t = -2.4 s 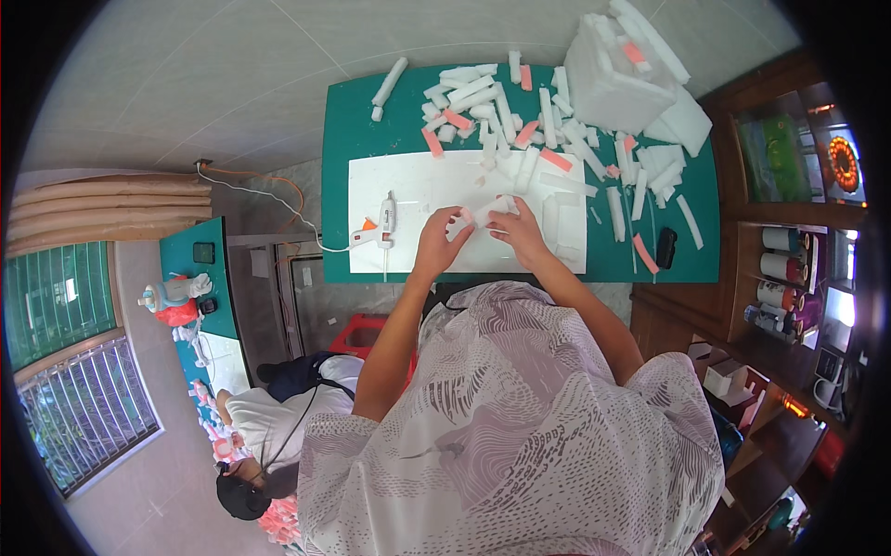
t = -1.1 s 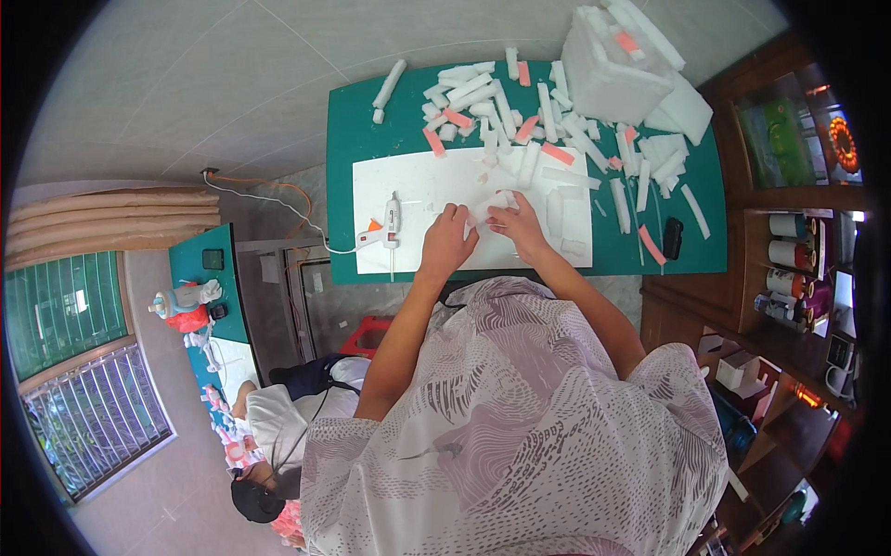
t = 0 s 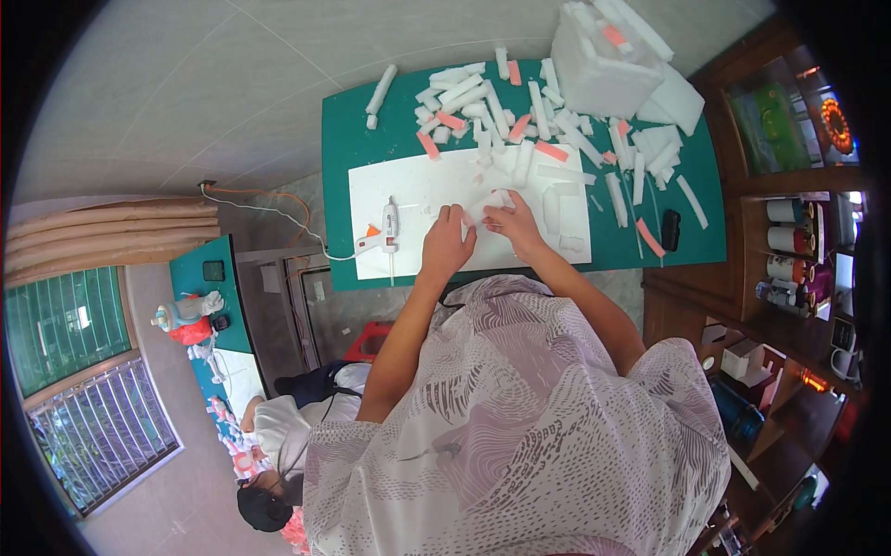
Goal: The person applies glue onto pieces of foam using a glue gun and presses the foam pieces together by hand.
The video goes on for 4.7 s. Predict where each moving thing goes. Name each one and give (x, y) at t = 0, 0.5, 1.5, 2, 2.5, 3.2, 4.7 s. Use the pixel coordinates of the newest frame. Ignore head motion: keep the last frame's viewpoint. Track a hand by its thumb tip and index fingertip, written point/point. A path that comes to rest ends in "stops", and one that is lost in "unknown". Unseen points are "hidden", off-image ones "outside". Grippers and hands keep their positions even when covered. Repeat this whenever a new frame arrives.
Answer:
white hot glue gun: (390, 225) (389, 222) (373, 225) (417, 230) (428, 222) (430, 218) (390, 238)
left hand: (472, 231)/(461, 215) (407, 237)/(401, 216) (366, 251)/(365, 233) (398, 256)/(406, 240) (402, 240)/(408, 227) (405, 237)/(411, 226) (376, 265)/(376, 245)

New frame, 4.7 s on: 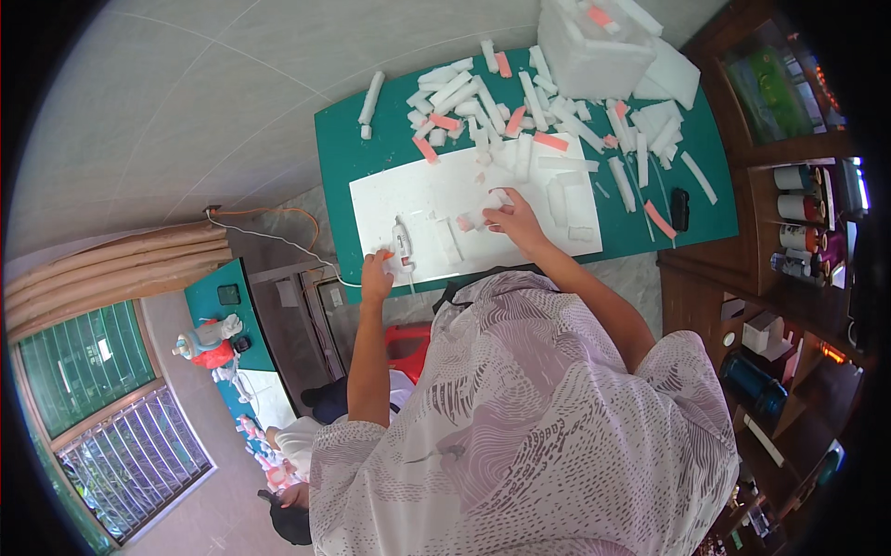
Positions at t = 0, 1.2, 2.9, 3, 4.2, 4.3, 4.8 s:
left hand: (388, 272)/(387, 253) (479, 234)/(469, 213) (480, 234)/(469, 215) (480, 233)/(469, 215) (471, 232)/(460, 212) (470, 231)/(460, 213) (463, 232)/(456, 217)
right hand: (486, 213)/(490, 195) (492, 211)/(496, 192) (492, 212)/(497, 192) (491, 212)/(497, 192) (511, 208)/(507, 184) (511, 219)/(501, 185) (499, 217)/(496, 200)

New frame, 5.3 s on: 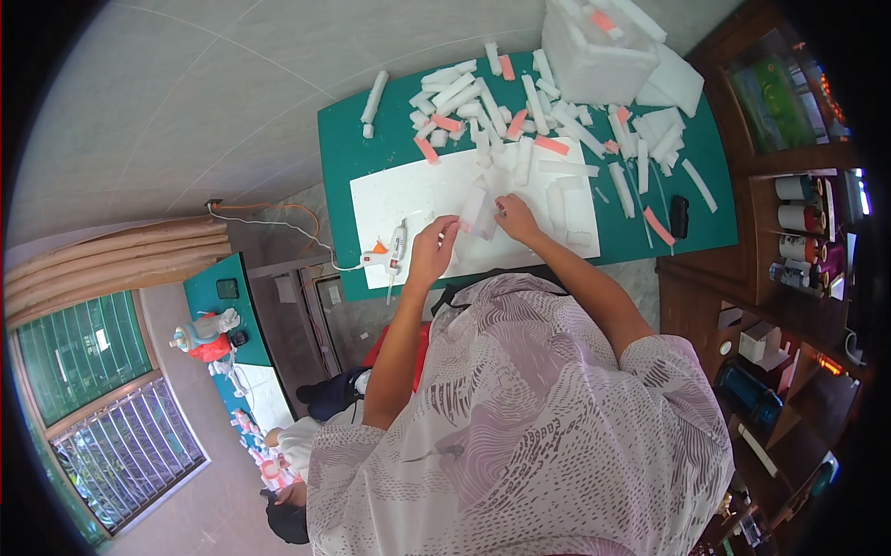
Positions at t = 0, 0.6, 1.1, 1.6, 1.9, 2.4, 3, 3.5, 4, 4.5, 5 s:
left hand: (457, 229)/(456, 220) (455, 228)/(455, 224) (457, 228)/(456, 216) (458, 226)/(457, 213) (458, 227)/(458, 213) (468, 236)/(461, 217) (472, 238)/(463, 224) (470, 238)/(461, 225) (467, 238)/(458, 226) (456, 231)/(457, 226) (470, 253)/(460, 231)

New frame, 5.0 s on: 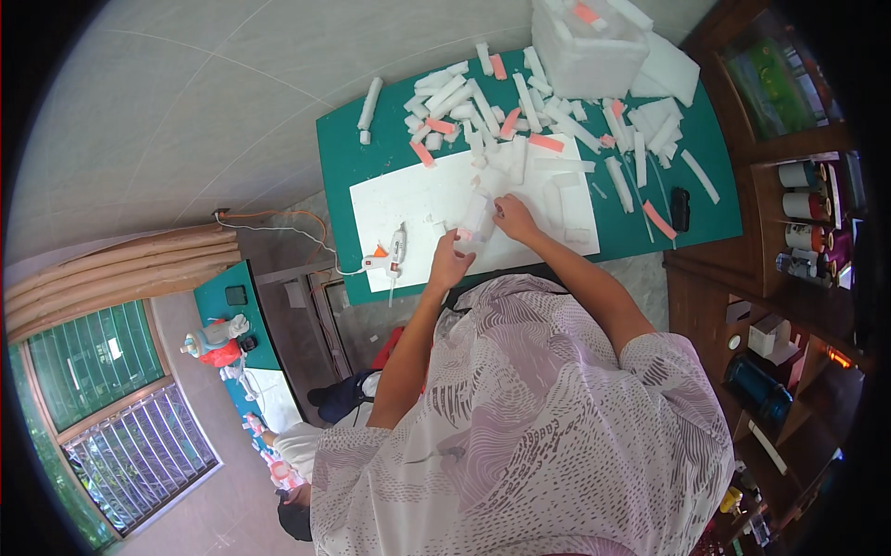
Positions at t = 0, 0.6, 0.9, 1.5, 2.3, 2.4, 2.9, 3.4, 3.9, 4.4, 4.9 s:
white foam strip assembly: (476, 218) (475, 221) (474, 221) (472, 220) (487, 201) (490, 200) (530, 175) (567, 142) (580, 124) (593, 114) (607, 107)
left hand: (471, 253)/(461, 231) (490, 245)/(473, 235) (487, 247)/(472, 234) (483, 246)/(472, 234) (498, 231)/(484, 231) (504, 229)/(489, 232) (535, 214)/(522, 207) (551, 199)/(536, 182) (519, 186)/(515, 185) (487, 177)/(493, 177) (425, 170)/(436, 165)
right hand: (497, 218)/(495, 208) (494, 218)/(495, 210) (493, 219)/(494, 212) (492, 219)/(494, 209) (511, 207)/(513, 198) (514, 206)/(517, 196) (543, 187)/(547, 177) (567, 166)/(570, 157) (581, 158)/(583, 150) (592, 146)/(594, 140) (609, 134)/(611, 128)

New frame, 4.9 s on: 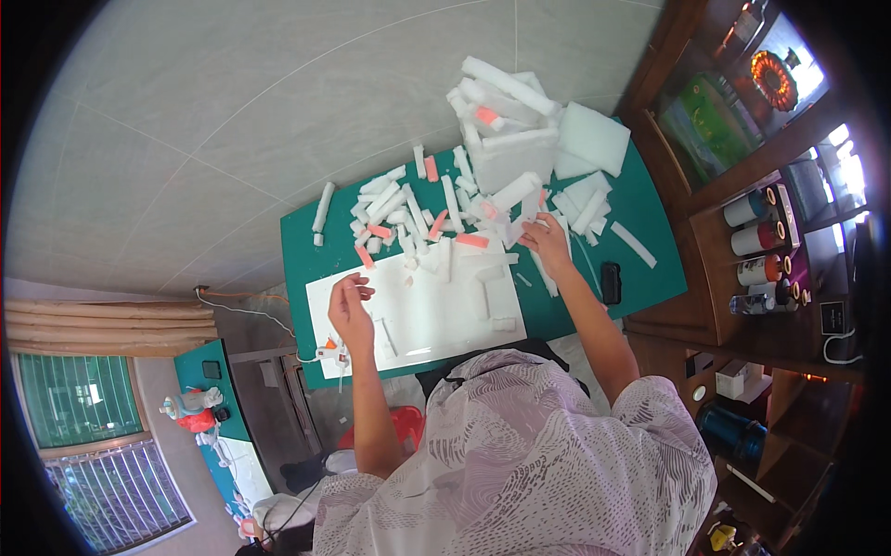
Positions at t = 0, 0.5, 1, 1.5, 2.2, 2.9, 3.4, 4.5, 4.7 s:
white foam strip assembly: (512, 204) (523, 193) (516, 188) (545, 175) (527, 88) (495, 91) stops
short white foam strip: (383, 338) (383, 338) (383, 338) (383, 338) (383, 338) (383, 338) (383, 338) (405, 356) (405, 363)
small white foam block: (504, 324) (504, 324) (504, 324) (504, 324) (504, 324) (504, 324) (503, 311) (400, 336) (401, 344)
left hand: (348, 283)/(359, 277) (302, 291)/(314, 284) (363, 273)/(366, 262) (383, 281)/(362, 258) (388, 317)/(375, 299) (400, 323)/(395, 310) (432, 345)/(427, 332) (413, 344)/(413, 330) (410, 347)/(412, 335)
right hand: (525, 225)/(529, 218) (528, 220)/(530, 213) (510, 226)/(510, 220) (540, 215)/(538, 208) (546, 132)/(545, 130) (569, 131)/(564, 136) (507, 315)/(512, 295) (419, 343)/(418, 336) (415, 349)/(412, 344)

